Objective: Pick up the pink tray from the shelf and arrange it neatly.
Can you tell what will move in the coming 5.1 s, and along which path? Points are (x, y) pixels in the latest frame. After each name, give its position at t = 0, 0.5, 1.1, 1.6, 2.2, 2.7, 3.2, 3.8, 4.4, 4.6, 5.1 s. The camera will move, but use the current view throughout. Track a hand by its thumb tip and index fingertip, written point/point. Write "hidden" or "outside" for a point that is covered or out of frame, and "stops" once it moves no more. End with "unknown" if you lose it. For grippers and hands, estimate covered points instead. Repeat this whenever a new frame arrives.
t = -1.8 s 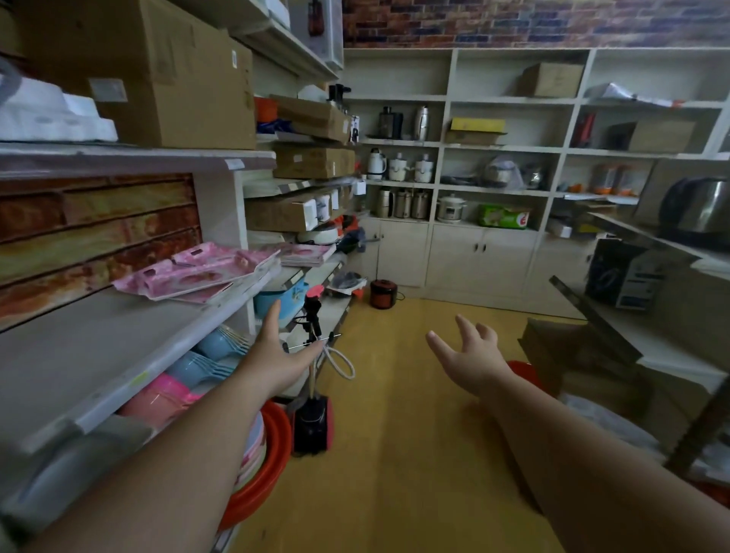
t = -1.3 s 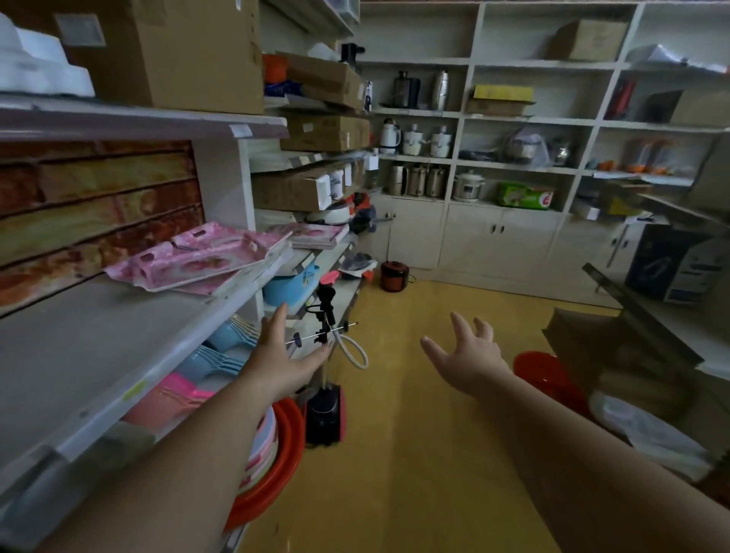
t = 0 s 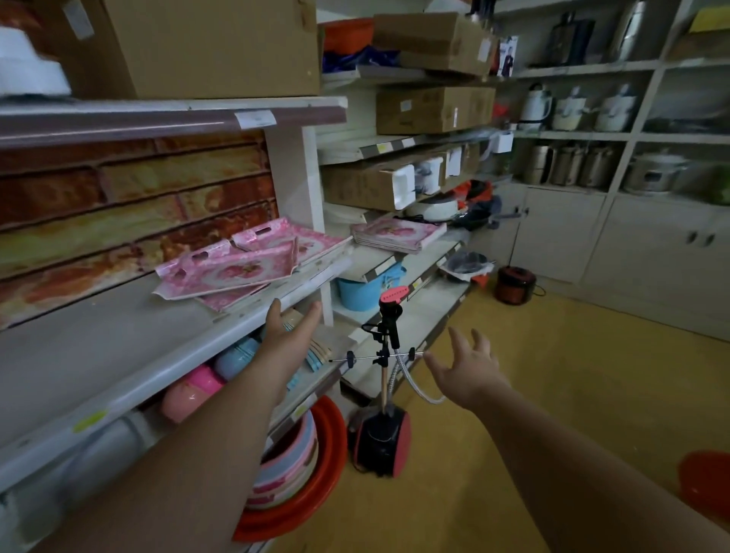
pink floral tray: (232, 269) (232, 269) (232, 269) (232, 269) (239, 277) (252, 264) (232, 272) (112, 350) outside outside hidden
left hand: (315, 295)/(275, 295) (301, 254)/(287, 276) (270, 269)/(290, 292) (277, 255)/(298, 277) (272, 251)/(288, 272) (296, 253)/(281, 264) (240, 272)/(233, 271) (146, 363)/(126, 360) outside outside unknown
right hand: (423, 349)/(451, 323) (415, 285)/(438, 263) (332, 272)/(345, 252) (298, 244)/(301, 231) (279, 238)/(283, 242) (292, 245)/(289, 240) (271, 248)/(268, 248) (193, 309)/(184, 306) (33, 525)/outside outside unknown

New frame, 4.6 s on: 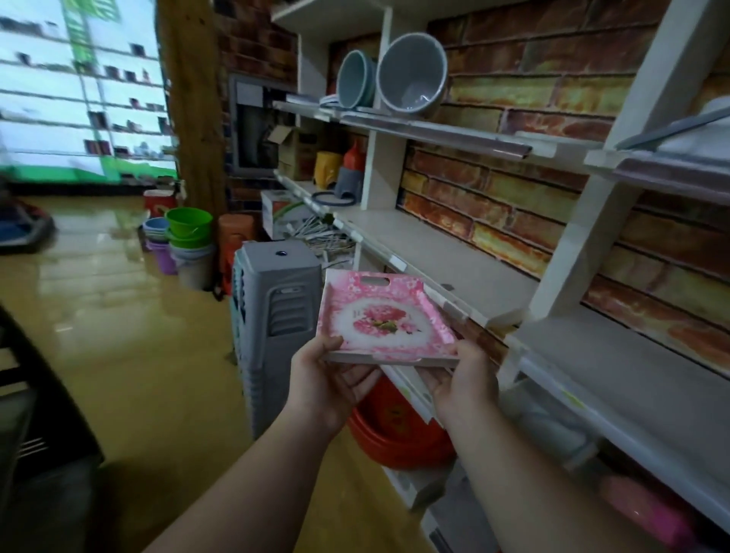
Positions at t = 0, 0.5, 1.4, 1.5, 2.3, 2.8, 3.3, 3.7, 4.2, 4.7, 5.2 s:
pink floral tray: (383, 322) (299, 302) (392, 237) (403, 239) (452, 244) (469, 254) (487, 262) (483, 271) stops
left hand: (346, 345)/(356, 335) (266, 324)/(273, 313) (368, 235)/(373, 233) (378, 236)/(383, 234) (421, 234)/(431, 239) (442, 239)/(447, 243) (458, 250)/(453, 254) (455, 256)/(456, 254) (486, 272)/(504, 262) (592, 372)/(634, 349) outside
right hand: (448, 350)/(438, 340) (354, 318)/(348, 309) (423, 255)/(418, 250) (434, 254)/(429, 249) (461, 258)/(461, 255) (489, 255)/(489, 261) (506, 265)/(504, 280) (493, 283)/(514, 294) (507, 290)/(545, 293) (649, 407)/(728, 412) outside

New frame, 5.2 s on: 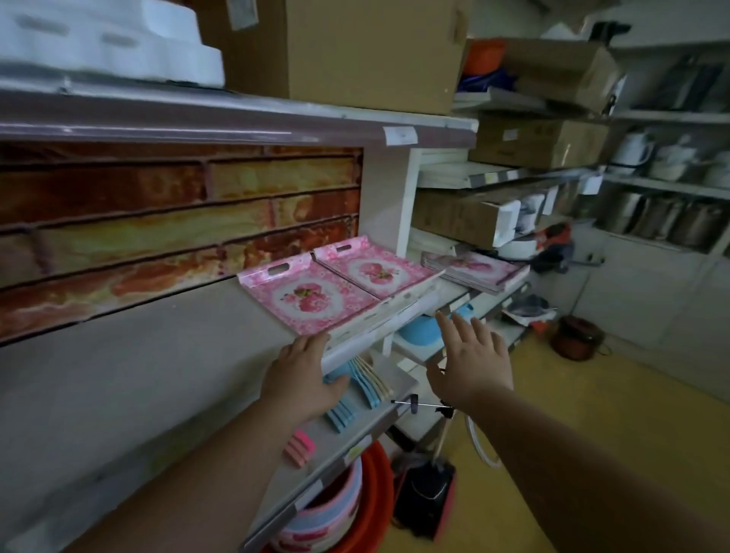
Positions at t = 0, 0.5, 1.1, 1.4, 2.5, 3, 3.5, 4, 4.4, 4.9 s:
pink floral tray: (307, 299) (307, 299) (311, 296) (313, 296) outside hidden hidden hidden hidden outside
left hand: (348, 376)/(327, 335) (361, 325)/(347, 302) (356, 321)/(339, 312) (345, 321)/(330, 319) outside unknown
right hand: (428, 354)/(442, 307) (410, 303)/(418, 269) (377, 309)/(366, 298) (385, 308)/(365, 301) (214, 542)/(223, 538) unknown

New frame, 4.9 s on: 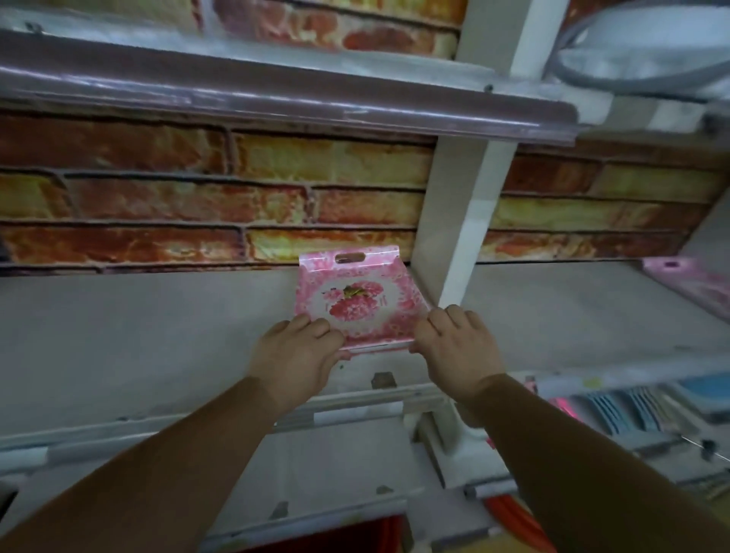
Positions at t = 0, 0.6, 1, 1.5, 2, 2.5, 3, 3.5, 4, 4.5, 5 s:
left hand: (339, 348)/(330, 345) (370, 338)/(359, 334) (387, 329)/(364, 334) (377, 338)/(352, 349) (361, 327)/(349, 343) (489, 355)/(495, 308) outside outside outside outside outside
right hand: (431, 350)/(430, 339) (442, 355)/(445, 335) (420, 336)/(430, 326) (413, 347)/(414, 343) (414, 341)/(413, 334) (546, 374)/(574, 341) outside outside outside outside outside

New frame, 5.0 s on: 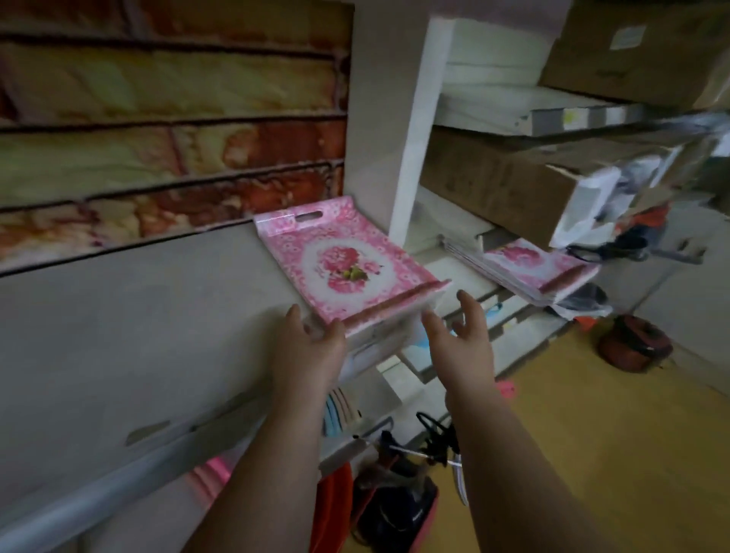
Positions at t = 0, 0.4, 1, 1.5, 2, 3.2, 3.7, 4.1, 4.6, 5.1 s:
pink floral tray: (346, 268) (344, 271) (342, 261) (349, 255) (334, 253) hidden hidden hidden hidden hidden
left hand: (339, 316)/(296, 305) (357, 301)/(347, 313) (341, 286)/(333, 293) (353, 273)/(349, 265) (369, 304)/(346, 283) unknown
right hand: (430, 305)/(462, 289) (438, 280)/(436, 284) (438, 248)/(434, 262) (448, 245)/(444, 247) (447, 264)/(426, 252) unknown

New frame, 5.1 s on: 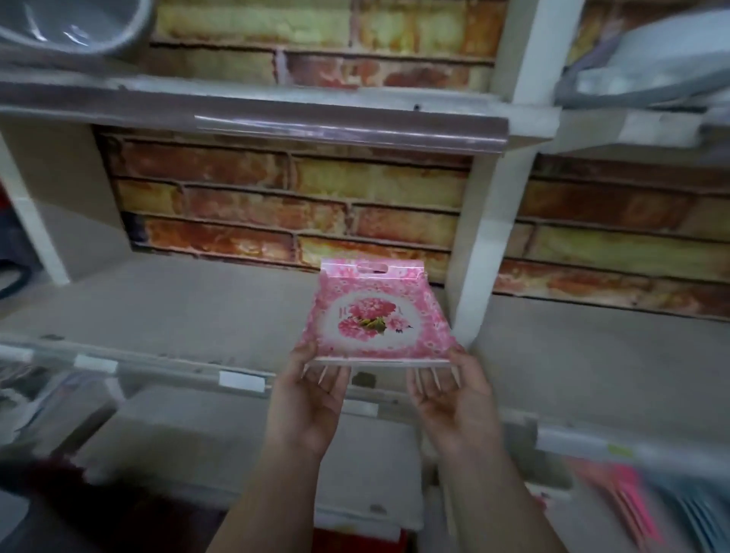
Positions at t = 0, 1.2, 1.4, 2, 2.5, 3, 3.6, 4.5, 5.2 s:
left hand: (323, 346)/(323, 341) (327, 341)/(327, 338) (332, 333)/(332, 336) (339, 335)/(337, 332) (405, 377)/(407, 339) (723, 491)/(712, 418) outside outside outside
right hand: (445, 346)/(446, 350) (424, 349)/(427, 353) (422, 343)/(424, 346) (414, 347)/(417, 351) (467, 417)/(481, 390) outside outside outside outside

